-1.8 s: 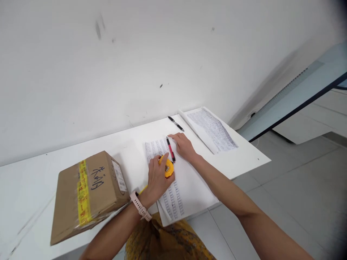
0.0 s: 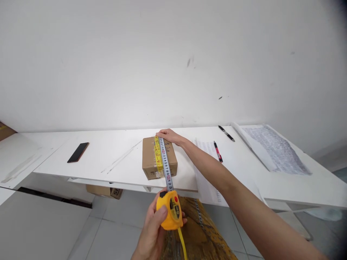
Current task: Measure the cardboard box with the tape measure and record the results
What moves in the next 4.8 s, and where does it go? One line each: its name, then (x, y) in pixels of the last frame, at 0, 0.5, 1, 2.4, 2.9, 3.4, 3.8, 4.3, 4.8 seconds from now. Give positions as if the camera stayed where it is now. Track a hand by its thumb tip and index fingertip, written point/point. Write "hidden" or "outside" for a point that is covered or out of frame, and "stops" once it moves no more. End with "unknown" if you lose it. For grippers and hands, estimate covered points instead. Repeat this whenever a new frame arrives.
yellow tape measure: (170, 210) (143, 196) (129, 194) (131, 158) (145, 206) (138, 181) (148, 182) (165, 177) (166, 195)
cardboard box with yellow tape: (159, 157) (159, 157) (159, 157) (159, 157) (159, 157) (162, 159) (174, 162) (171, 161) (172, 156)
left hand: (164, 204)/(169, 191) (145, 201)/(140, 181) (125, 195)/(138, 179) (129, 159)/(138, 150) (135, 211)/(150, 188) (133, 179)/(139, 170) (145, 180)/(152, 164) (162, 171)/(169, 164) (165, 200)/(169, 180)
right hand: (155, 135)/(160, 140) (175, 125)/(171, 131) (188, 136)/(180, 142) (173, 161)/(176, 160) (174, 170)/(174, 168) (173, 170)/(175, 152) (187, 149)/(184, 147) (187, 147)/(175, 143) (187, 139)/(175, 138)

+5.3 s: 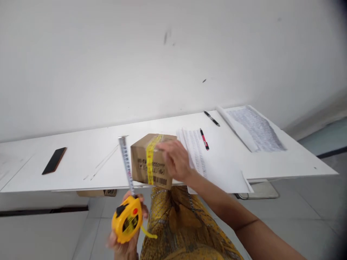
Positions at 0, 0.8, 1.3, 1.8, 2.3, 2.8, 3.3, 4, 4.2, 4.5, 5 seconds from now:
yellow tape measure: (127, 219) (172, 208) (210, 145) (187, 140) (187, 144) stops
cardboard box with yellow tape: (153, 160) (141, 149) stops
red and black pen: (204, 139) (204, 139) (203, 128) (207, 126) (219, 129) (219, 128) (215, 129) stops
left hand: (114, 235)/(128, 197) (171, 224)/(164, 179) (211, 153)/(211, 133) (202, 156)/(203, 142) (213, 158)/(209, 144) stops
right hand: (162, 156)/(152, 151) (186, 183)/(175, 177) (200, 128)/(204, 125) (207, 126)/(207, 123) (202, 128)/(206, 132) (203, 130)/(207, 132) (203, 132)/(209, 134) stops

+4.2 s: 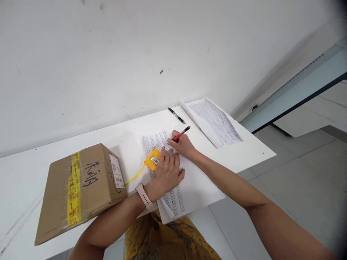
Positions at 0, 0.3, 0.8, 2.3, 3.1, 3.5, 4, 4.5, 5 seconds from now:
yellow tape measure: (153, 159) (153, 159) (153, 159) (153, 159) (156, 173) outside outside outside hidden
red and black pen: (181, 134) (181, 133) (181, 133) (183, 132) (160, 148) stops
left hand: (184, 169)/(177, 153) (184, 169)/(177, 153) (184, 169)/(176, 153) (184, 169)/(177, 154) (163, 183)/(142, 158) outside/(103, 237) unknown
right hand: (169, 140)/(176, 142) (170, 140)/(176, 142) (170, 140)/(176, 142) (172, 138)/(177, 140) (173, 137)/(165, 136) outside/(130, 244) (64, 160)/(76, 160) (64, 171)/(77, 171) (72, 168)/(93, 167)

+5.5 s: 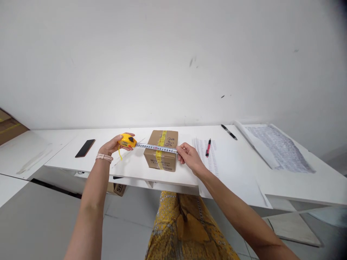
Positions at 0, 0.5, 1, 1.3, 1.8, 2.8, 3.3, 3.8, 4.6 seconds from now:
yellow tape measure: (127, 142) (137, 143) (136, 143) (136, 143) (142, 203) (157, 159) (166, 166) (161, 167) (175, 201)
cardboard box with yellow tape: (162, 149) (162, 149) (162, 149) (162, 149) (162, 149) (162, 142) (161, 140) stops
left hand: (128, 135)/(134, 136) (136, 142)/(144, 139) (138, 134)/(142, 134) (137, 137)/(141, 136) (132, 207)/(148, 183) (154, 156)/(160, 152) (165, 164)/(165, 155) (162, 167)/(162, 158) (169, 213)/(173, 186)
right hand: (175, 146)/(179, 153) (170, 148)/(174, 152) (169, 150)/(174, 151) (171, 149)/(174, 153) (169, 157)/(166, 152) (167, 132)/(161, 124) (166, 129)/(160, 125) (167, 129)/(161, 125) (204, 143)/(190, 139)

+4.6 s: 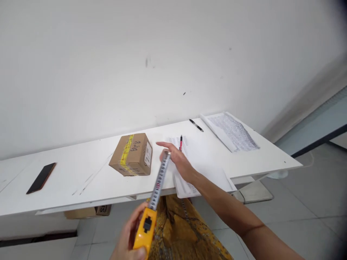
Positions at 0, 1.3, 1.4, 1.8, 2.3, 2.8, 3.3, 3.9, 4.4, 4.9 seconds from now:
yellow tape measure: (145, 231) (180, 131) (183, 132) (177, 137) stops
red and black pen: (181, 144) (198, 132) (211, 129) (203, 134) (203, 134) stops
left hand: (140, 249)/(147, 205) (183, 136)/(182, 125) (184, 137)/(185, 127) (179, 145)/(183, 137) (190, 156)/(193, 150) stops
right hand: (168, 152)/(156, 148) (201, 133)/(201, 133) (208, 129)/(208, 129) (193, 135)/(194, 136) (191, 140)/(196, 141) stops

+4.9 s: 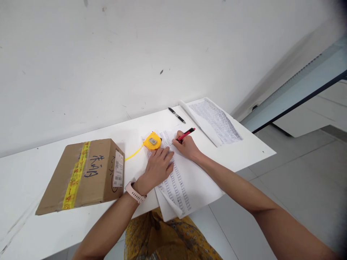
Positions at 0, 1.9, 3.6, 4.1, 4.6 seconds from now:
yellow tape measure: (153, 142) outside outside outside outside
red and black pen: (184, 135) hidden (168, 171) stops
left hand: (172, 163)/(174, 154) outside unknown
right hand: (174, 142)/(179, 143) (77, 155)/(84, 152) (87, 214)/(114, 214) (87, 213)/(109, 216) (82, 219)/(108, 220)

